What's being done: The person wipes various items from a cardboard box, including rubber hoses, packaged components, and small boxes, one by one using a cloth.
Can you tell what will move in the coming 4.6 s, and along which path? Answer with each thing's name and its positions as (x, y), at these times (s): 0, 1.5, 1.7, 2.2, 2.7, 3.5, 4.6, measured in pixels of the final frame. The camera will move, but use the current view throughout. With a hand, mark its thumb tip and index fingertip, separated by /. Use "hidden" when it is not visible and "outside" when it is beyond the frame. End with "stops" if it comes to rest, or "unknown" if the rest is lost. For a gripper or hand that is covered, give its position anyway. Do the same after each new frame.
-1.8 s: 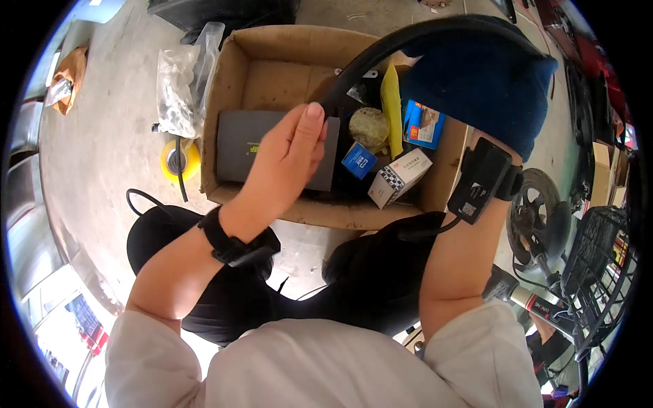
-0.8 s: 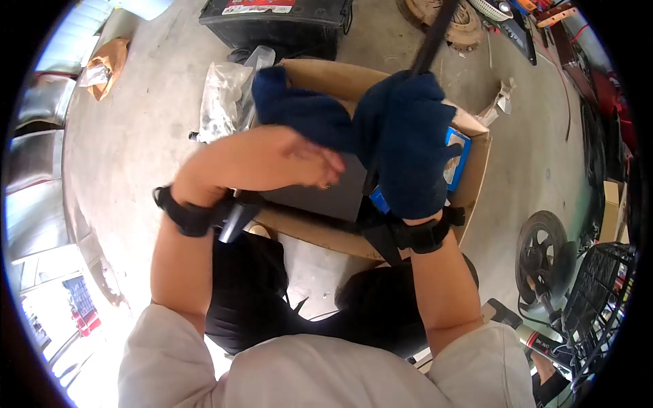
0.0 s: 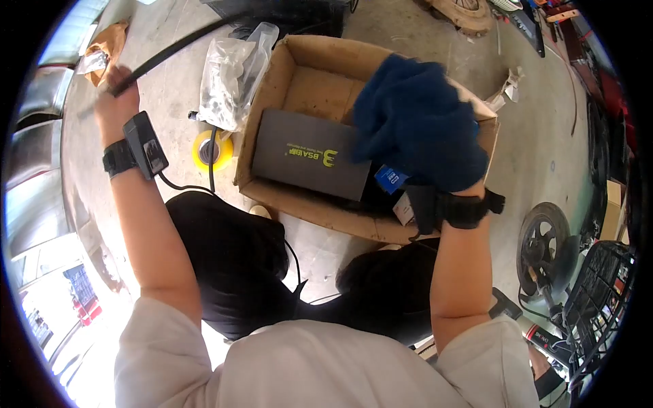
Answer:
black rubber hose: (175, 47) (242, 141) stops
dark blue cloth: (418, 120) (519, 133) (513, 131) (474, 120) (449, 116) (424, 130) (500, 109)
small blue box: (390, 177) (398, 180) (395, 189) (432, 82) (422, 77) (421, 113) (192, 122)
left hand: (111, 77)/(120, 63) (374, 192)/(401, 164) (380, 196)/(399, 168) (398, 77)/(395, 66) (397, 74)/(401, 69) (383, 136)/(384, 74) (193, 126)/(176, 125)
right hand: (392, 113)/(386, 87) (507, 130)/(516, 120) (507, 130)/(516, 120) (444, 104)/(460, 89) (407, 93)/(432, 59) (378, 119)/(398, 73) (438, 119)/(428, 81)

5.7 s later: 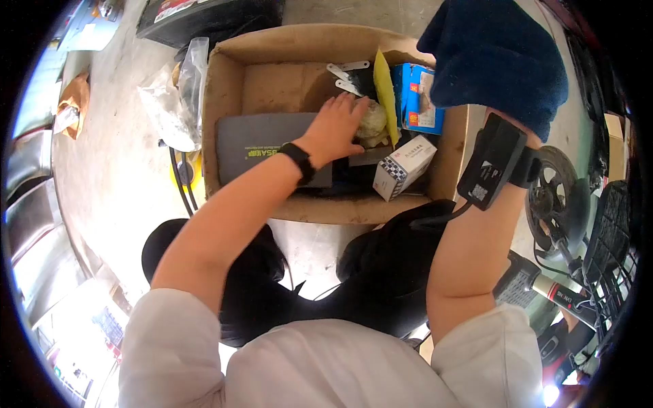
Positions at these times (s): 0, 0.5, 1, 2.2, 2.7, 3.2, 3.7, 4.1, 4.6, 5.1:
dark blue cloth: (495, 63) (472, 59) (366, 100) (419, 49) (467, 49) (472, 58) (486, 65) (472, 62) (421, 67) (322, 121)
round yellowish wrapped component: (371, 119) (321, 77) (283, 95) (154, 108) (198, 155) (183, 166) stops
black plastic part with loop handle: hidden hidden hidden hidden hidden hidden (344, 127) (342, 115) (298, 80) (249, 128)
left hand: (358, 137)/(365, 97) (328, 104)/(292, 57) (301, 127)/(313, 44) (168, 123)/(142, 108) (199, 169)/(189, 163) (342, 131)/(335, 109) (347, 105)/(336, 99) (351, 87)/(341, 85) (236, 69)/(251, 59) (215, 78)/(239, 63)
right hand: (475, 78)/(483, 51) (446, 67)/(454, 33) (305, 104)/(309, 53) (389, 79)/(392, 39) (447, 80)/(455, 50) (459, 98)/(467, 72) (468, 105)/(476, 83) (468, 96)/(474, 74) (335, 81)/(336, 56) (262, 116)/(264, 87)

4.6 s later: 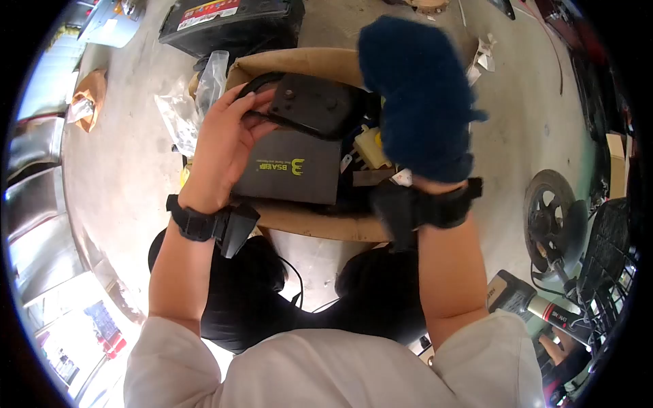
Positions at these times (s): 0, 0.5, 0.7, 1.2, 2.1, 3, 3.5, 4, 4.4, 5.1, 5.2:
dark blue cloth: (420, 97) (330, 143) (309, 157) (320, 150) (307, 112) (316, 129) (307, 141) (308, 135) (279, 164) (303, 159) (302, 159)
black plastic part with loop handle: (311, 104) (267, 145) (233, 144) (234, 124) (260, 122) (247, 131) (255, 105) (243, 93) (219, 93) (270, 113) (253, 108)
left hand: (257, 90)/(270, 81) (241, 98)/(262, 86) (191, 92)/(215, 77) (173, 87)/(199, 75) (249, 88)/(281, 86) (215, 92)/(272, 67) (263, 122)/(255, 72) (244, 116)/(234, 61) (220, 123)/(214, 61) (281, 151)/(260, 80) (265, 146)/(245, 77)
right hand: (344, 107)/(345, 84) (277, 134)/(281, 108) (262, 140)/(264, 123) (274, 134)/(279, 116) (277, 146)/(270, 118) (298, 86)/(284, 82) (305, 95)/(275, 96) (275, 138)/(258, 105) (255, 181)/(246, 145) (259, 141)/(252, 119) (255, 153)/(248, 129)

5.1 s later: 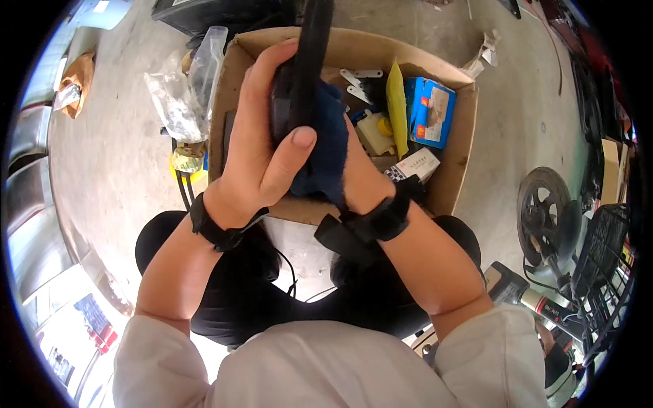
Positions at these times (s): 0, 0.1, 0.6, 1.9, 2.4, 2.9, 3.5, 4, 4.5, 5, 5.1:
dark blue cloth: (324, 143) (322, 143) (312, 121) (539, 99) (381, 90) (335, 84) (373, 88) (349, 90) (369, 93) (337, 87) (354, 97)
black plastic part with loop handle: (298, 87) (276, 80) (201, 75) hidden hidden hidden hidden hidden hidden hidden hidden
yellow plastic package: (397, 108) (397, 108) (397, 108) (387, 118) (329, 78) (288, 64) (282, 26) (179, 30) (186, 18) (244, 48) (242, 51)
left hand: (311, 132)/(283, 48) (290, 125)/(264, 44) (164, 41)/(202, 12) (352, 117)/(358, 115) (261, 99)/(280, 78) (263, 127)/(287, 98) (135, 89)/(241, 40) (215, 74)/(234, 46) (247, 114)/(266, 90) (296, 118)/(282, 88) (284, 111)/(273, 85)
right hand: (275, 120)/(266, 95) (268, 134)/(260, 106) (284, 128)/(276, 88) (543, 102)/(551, 89) (353, 94)/(364, 49) (296, 94)/(303, 68) (338, 74)/(350, 39) (306, 74)/(318, 51) (363, 57)/(350, 43) (338, 51)/(325, 50) (356, 43)/(336, 43)

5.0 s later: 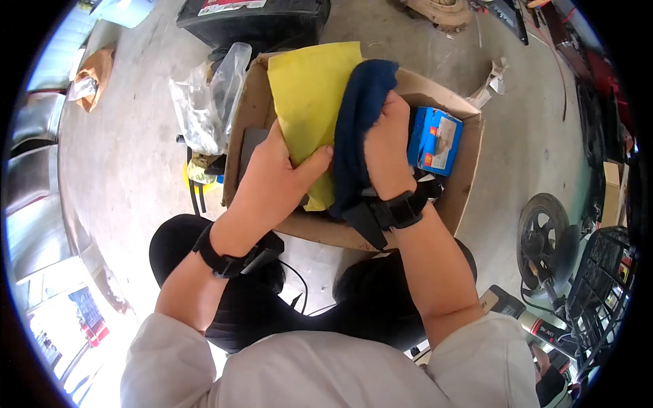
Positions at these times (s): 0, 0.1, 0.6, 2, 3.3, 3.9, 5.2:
dark blue cloth: (357, 120) (372, 131) (331, 130) (379, 104) (348, 111) (364, 82) (270, 122)
yellow plastic package: (311, 107) (307, 107) (315, 198) (310, 151) (316, 169) (268, 112) (275, 124)
left hand: (321, 147)/(309, 117) (311, 140)/(300, 114) (329, 189)/(323, 166) (315, 151)/(316, 107) (325, 179)/(324, 122) (236, 88)/(255, 74) (228, 102)/(262, 96)
right hand: (360, 86)/(349, 84) (378, 82)/(360, 79) (326, 120)/(327, 101) (344, 91)/(345, 62) (351, 74)/(341, 93) (412, 63)/(357, 50) (290, 172)/(270, 134)

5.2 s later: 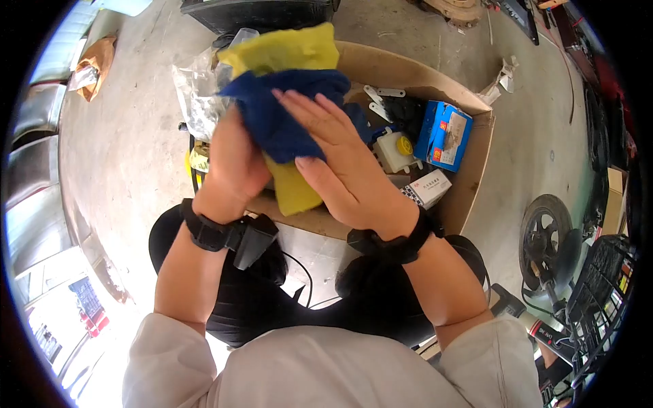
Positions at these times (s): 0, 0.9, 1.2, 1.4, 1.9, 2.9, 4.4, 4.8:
dark blue cloth: (284, 110) (322, 140) (266, 144) (336, 132) (423, 88) (405, 80) (553, 184) (549, 175)
yellow plastic package: (286, 112) (211, 74) (262, 76) (218, 90) (206, 162) stops
left hand: (236, 88)/(273, 82) (146, 75)/(172, 49) (202, 75)/(238, 59) (167, 79)/(192, 66) (193, 159)/(192, 152) (373, 65)/(361, 36) (446, 151)/(415, 131) (456, 146)/(433, 127)
right hand: (304, 165)/(283, 123) (318, 111)/(309, 101) (295, 154)/(289, 128) (346, 112)/(351, 95) (448, 52)/(430, 44) (449, 53)/(419, 30) (549, 193)/(548, 183) (545, 182)/(545, 170)

